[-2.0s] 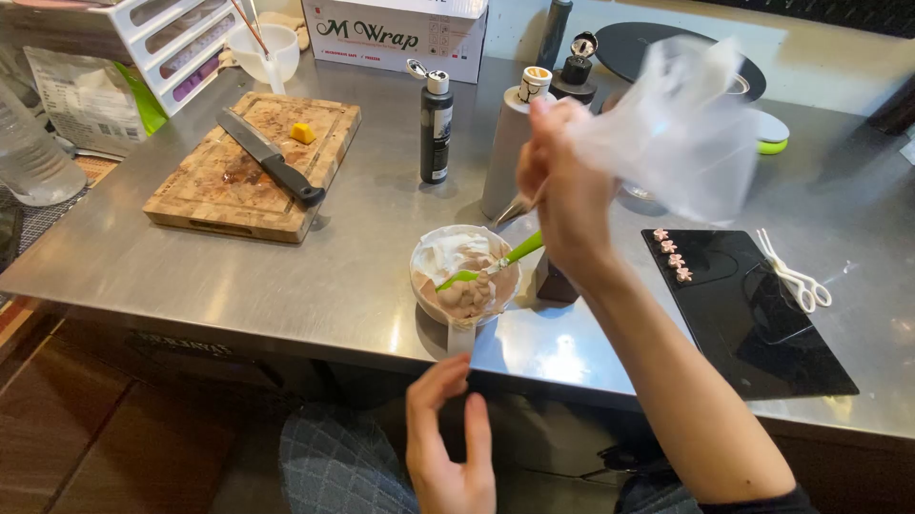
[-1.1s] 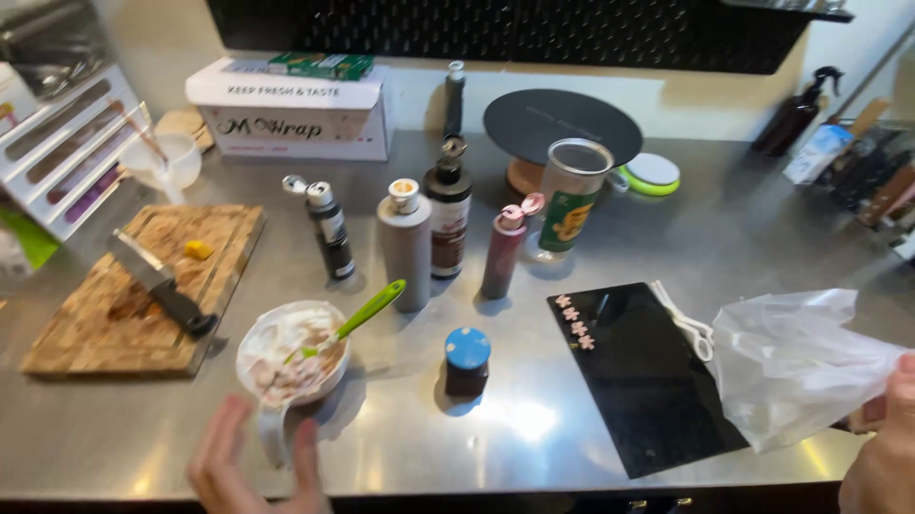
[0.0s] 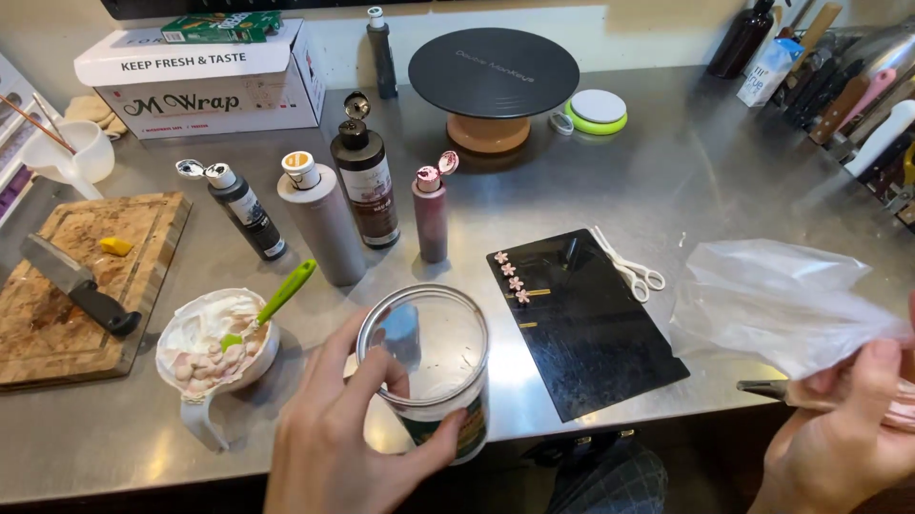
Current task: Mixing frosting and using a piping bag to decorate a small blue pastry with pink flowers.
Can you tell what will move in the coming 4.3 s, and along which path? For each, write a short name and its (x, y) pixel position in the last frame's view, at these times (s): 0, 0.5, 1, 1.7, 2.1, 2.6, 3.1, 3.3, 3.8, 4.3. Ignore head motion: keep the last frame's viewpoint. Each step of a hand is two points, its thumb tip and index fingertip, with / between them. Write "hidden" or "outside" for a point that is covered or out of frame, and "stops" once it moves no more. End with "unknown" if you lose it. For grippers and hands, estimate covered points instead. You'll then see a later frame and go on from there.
clear plastic piping bag: (793, 321) (722, 306) (296, 265) (420, 282) (451, 323) (444, 360) (437, 351) (437, 367) (785, 333) (808, 256)
clear plastic can with green label: (432, 378) (384, 323) (389, 387) (389, 387) (389, 387) (389, 387) (389, 387) (402, 383) (782, 344) (807, 279)
small brown jar with blue dotted lid: (400, 336) (400, 336) (400, 336) (400, 336) (400, 336) (400, 336) (400, 336) (400, 336) (400, 336) (395, 301)
left hand: (453, 413)/(391, 401) (407, 353)/(362, 339) (252, 332)/(385, 276) (399, 298)/(375, 303) (135, 357)/(339, 361) (338, 315)/(367, 317) (362, 330)/(375, 354) (367, 354)/(383, 376) (578, 442)/(584, 396) (415, 327)/(359, 277)
right hand: (886, 343)/(909, 308) (799, 314)/(826, 259) (349, 337)/(289, 295) (419, 222)/(413, 204) (505, 234)/(494, 242) (539, 289)/(524, 262) (480, 341)/(466, 328) (485, 376)/(496, 326) (715, 378)/(814, 343) (752, 296)/(833, 279)

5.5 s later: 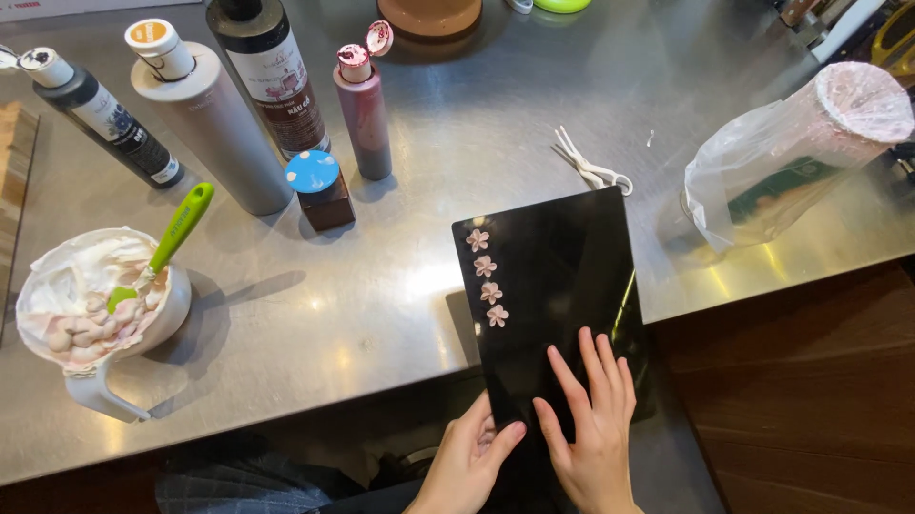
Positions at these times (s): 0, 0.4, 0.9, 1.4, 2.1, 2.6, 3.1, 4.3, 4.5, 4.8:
white plastic mixing cup with handle: (103, 303) (103, 303) (103, 303) (103, 303) (192, 357) (253, 344) (255, 342) (227, 507) outside outside
green spatula: (162, 251) (162, 251) (162, 251) (162, 251) (162, 251) (162, 251) (162, 251) (289, 495) (361, 504) outside
black board with pink piped flowers: (555, 307) (547, 292) (557, 232) (552, 203) stops
pink food coloring bottle: (365, 117) (365, 117) (365, 117) (365, 117) (355, 140) (292, 321) (296, 315) (106, 244) stops
left hand: (522, 426)/(523, 376) (530, 388)/(532, 349) (539, 362)/(539, 381) (168, 422)/(153, 419) (242, 410)/(223, 428) (300, 397)/(272, 423) (301, 396)/(273, 431) outside outside outside
right hand: (539, 400)/(551, 350) (540, 361)/(541, 308) (561, 269)/(550, 235) (542, 168)/(530, 160) (371, 217)/(361, 107) (316, 351)/(272, 301) (312, 353)/(269, 296) outside outside/(411, 486) outside

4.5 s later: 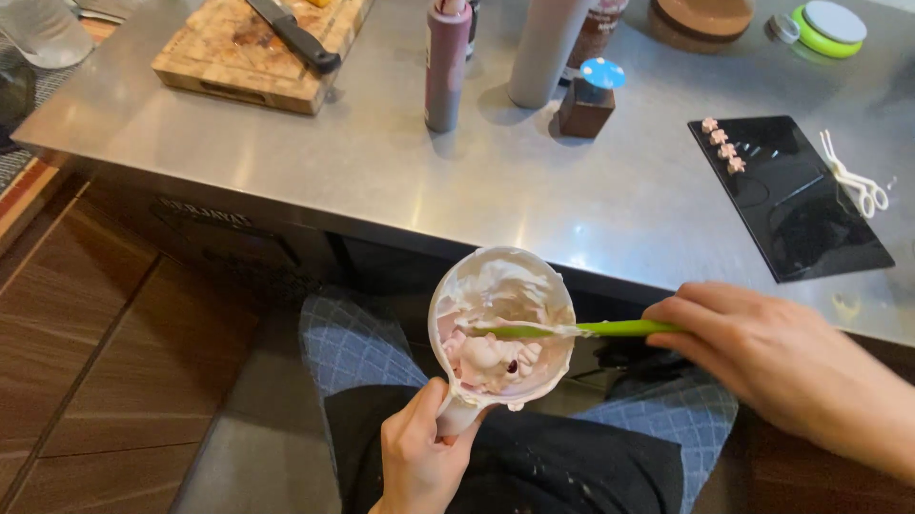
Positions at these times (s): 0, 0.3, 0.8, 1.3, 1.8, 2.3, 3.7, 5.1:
white plastic mixing cup with handle: (502, 327) (500, 353) (484, 338) (484, 320) (493, 324) (499, 325) (514, 328) (506, 333)
green spatula: (579, 330) (643, 368) (632, 387) (603, 373) (568, 392) (580, 392) (593, 357) (569, 408)
left hand: (490, 404)/(449, 416) (487, 426)/(447, 447) (444, 416)/(455, 442) (439, 394)/(459, 422) (451, 397)/(464, 425) (467, 390)/(472, 425) (463, 397)/(478, 427) (448, 413)/(471, 443)
right hand: (657, 352)/(647, 324) (787, 422)/(729, 348) (729, 434)/(675, 375) (661, 403)/(643, 369) (637, 436)/(594, 387) (638, 444)/(608, 390) (656, 398)/(628, 357) (623, 423)/(582, 421)

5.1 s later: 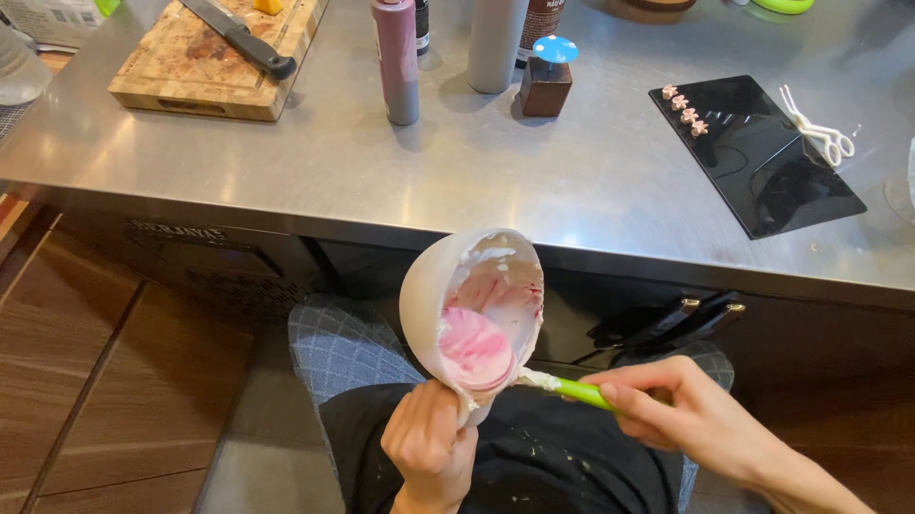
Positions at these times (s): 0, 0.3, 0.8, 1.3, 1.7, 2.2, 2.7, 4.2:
green spatula: (550, 383) (625, 324) (561, 323) (565, 349) (574, 312) (568, 384) (580, 346) (569, 355)
left hand: (426, 398)/(451, 426) (463, 378)/(436, 415) (419, 395)/(445, 419) (429, 399)/(449, 416) (425, 380)/(440, 408) (424, 417)/(435, 430) (480, 395)/(438, 419) (416, 406)/(447, 418)
right hand: (603, 390)/(564, 395) (698, 352)/(662, 325) (636, 366)/(593, 318) (646, 371)/(591, 336) (667, 347)/(616, 304) (613, 388)/(577, 416) (669, 368)/(612, 337) (609, 368)/(591, 362)

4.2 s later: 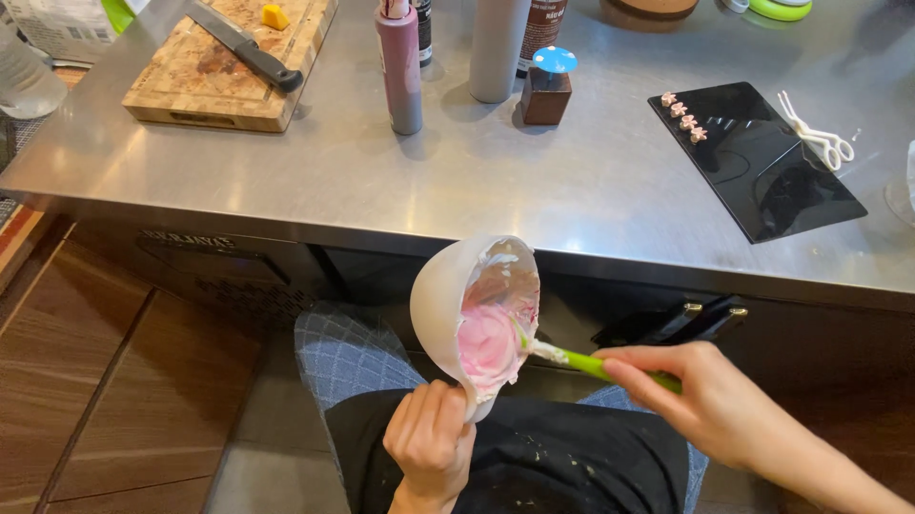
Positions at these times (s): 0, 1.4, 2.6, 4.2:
white plastic mixing cup with handle: (475, 313) (486, 310) (472, 311) (476, 274)
green spatula: (572, 358) (565, 326) (593, 315) (841, 305)
left hand: (422, 409)/(453, 421) (433, 403)/(458, 415) (461, 380)/(443, 407) (483, 351)/(461, 347)
right hand: (612, 371)/(594, 366) (625, 352)/(591, 319) (695, 325)/(646, 291) (882, 336)/(814, 333)

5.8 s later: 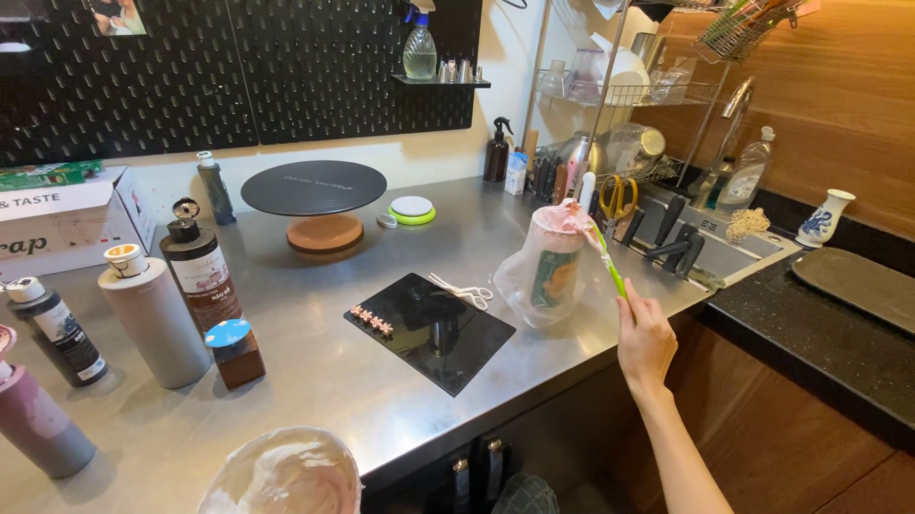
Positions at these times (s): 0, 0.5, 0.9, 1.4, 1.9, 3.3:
green spatula: (603, 251) (508, 404) outside outside outside outside
right hand: (619, 302)/(627, 280) (553, 432)/(539, 404) outside outside outside outside

